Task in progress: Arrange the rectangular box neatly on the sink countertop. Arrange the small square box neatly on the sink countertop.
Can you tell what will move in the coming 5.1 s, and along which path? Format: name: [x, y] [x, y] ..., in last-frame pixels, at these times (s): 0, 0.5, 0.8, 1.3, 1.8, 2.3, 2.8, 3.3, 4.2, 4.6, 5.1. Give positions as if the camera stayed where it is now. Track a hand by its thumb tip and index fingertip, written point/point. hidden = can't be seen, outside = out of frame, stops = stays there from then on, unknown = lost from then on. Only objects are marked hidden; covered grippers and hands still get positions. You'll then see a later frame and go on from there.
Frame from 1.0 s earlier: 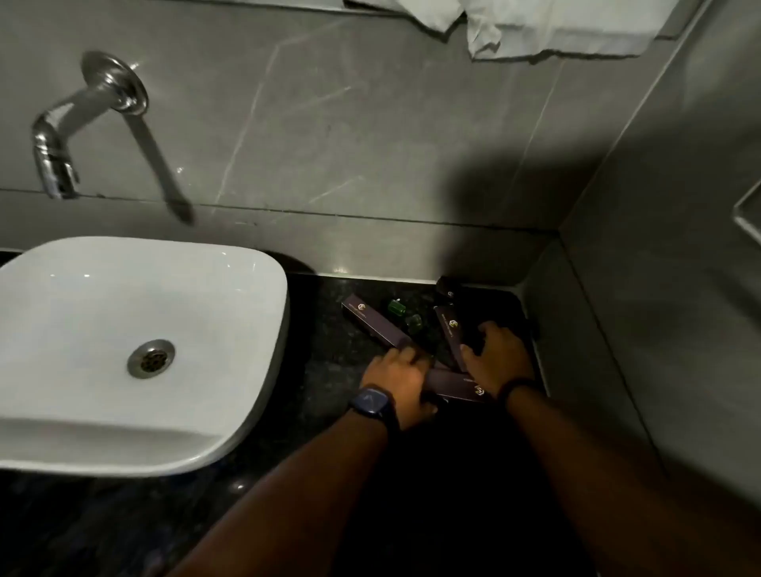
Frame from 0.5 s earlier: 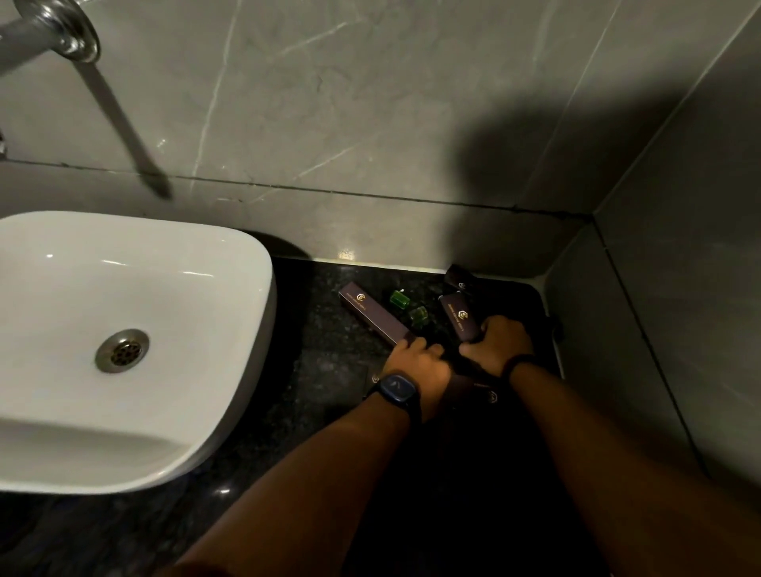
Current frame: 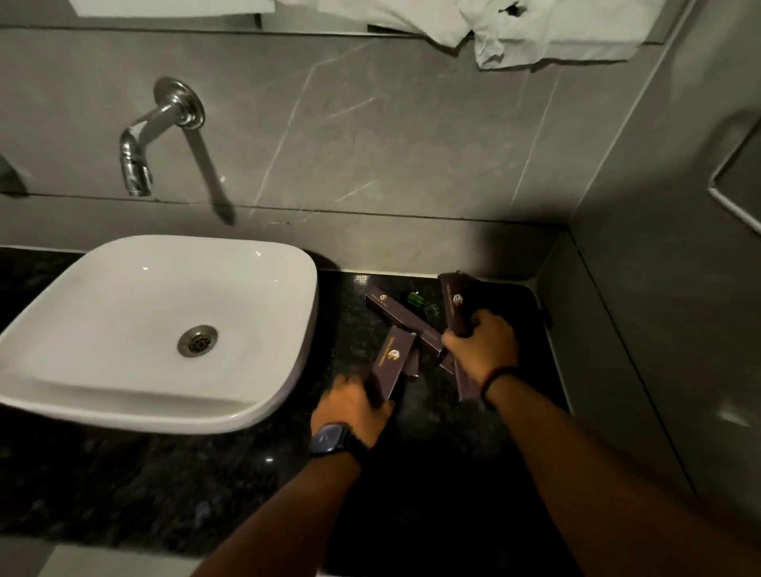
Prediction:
long brown rectangular box: [385, 374] [333, 473] [343, 468] stops
long brown rectangular box: [460, 333] [407, 472] [400, 476] stops
long slim brown box: [407, 319] [407, 319] [407, 319] [407, 319] [394, 310] [399, 301] [461, 429] [472, 467] stops
long slim brown box: [495, 295] [495, 295] [495, 295] [495, 295] [484, 286] [510, 287] [531, 434] [520, 427] stops
small square brown box: [449, 362] [449, 362] [449, 362] [449, 362] [449, 362] [449, 362] [449, 362] [449, 362] [402, 371] stops
left hand: [396, 404]/[368, 386] [359, 487]/[332, 475] [378, 451]/[323, 432] [415, 317]/[390, 331] [418, 305]/[381, 311] [422, 305]/[394, 300] [490, 451]/[471, 438] [428, 389]/[413, 361] [365, 367]/[361, 351] [391, 354]/[383, 321] [410, 306]/[411, 290]
right hand: [441, 337]/[458, 328] [379, 481]/[406, 471] [404, 443]/[442, 432] [499, 312]/[513, 302] [466, 288]/[481, 288] [503, 289]/[521, 269] [510, 443]/[526, 431] [494, 391]/[506, 362] [400, 387]/[399, 371] [425, 334]/[436, 320] [433, 322]/[429, 314]

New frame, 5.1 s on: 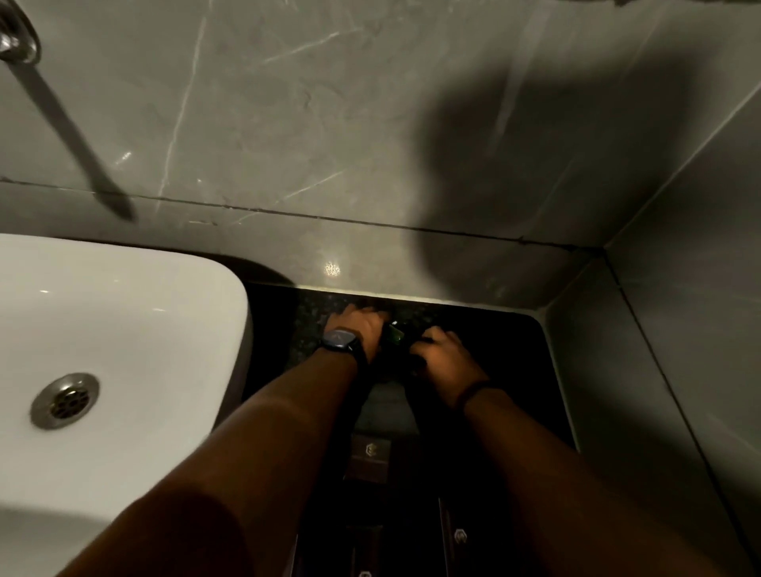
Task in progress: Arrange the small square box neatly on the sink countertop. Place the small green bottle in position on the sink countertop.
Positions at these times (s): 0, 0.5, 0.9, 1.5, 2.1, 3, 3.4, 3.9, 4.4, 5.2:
long brown rectangular box: [364, 562] [364, 562] [364, 562] [364, 562] [364, 562] outside outside outside stops
long slim brown box: [460, 550] [460, 550] [460, 550] [458, 575] outside outside stops
small green bottle: [394, 332] [429, 373] [458, 425] [450, 429] [450, 429] [450, 429] [450, 429] hidden hidden hidden
small yellow-green bottle: [417, 351] [499, 397] [511, 429] [502, 433] [502, 433] [502, 433] [502, 433] [502, 433] [502, 433] [508, 430]
left hand: [384, 344]/[386, 319] [435, 388]/[434, 364] [468, 440]/[470, 427] outside/[448, 519] outside/[451, 575] outside outside/[246, 562] [307, 459]/[303, 412] [305, 457]/[308, 418] [469, 446]/[465, 415]
right hand: [414, 368]/[408, 353] [488, 412]/[497, 403] [503, 442]/[508, 433] [504, 555]/[539, 520] outside outside outside/[394, 519] [362, 493]/[366, 426] [361, 496]/[365, 429] [492, 443]/[503, 422]

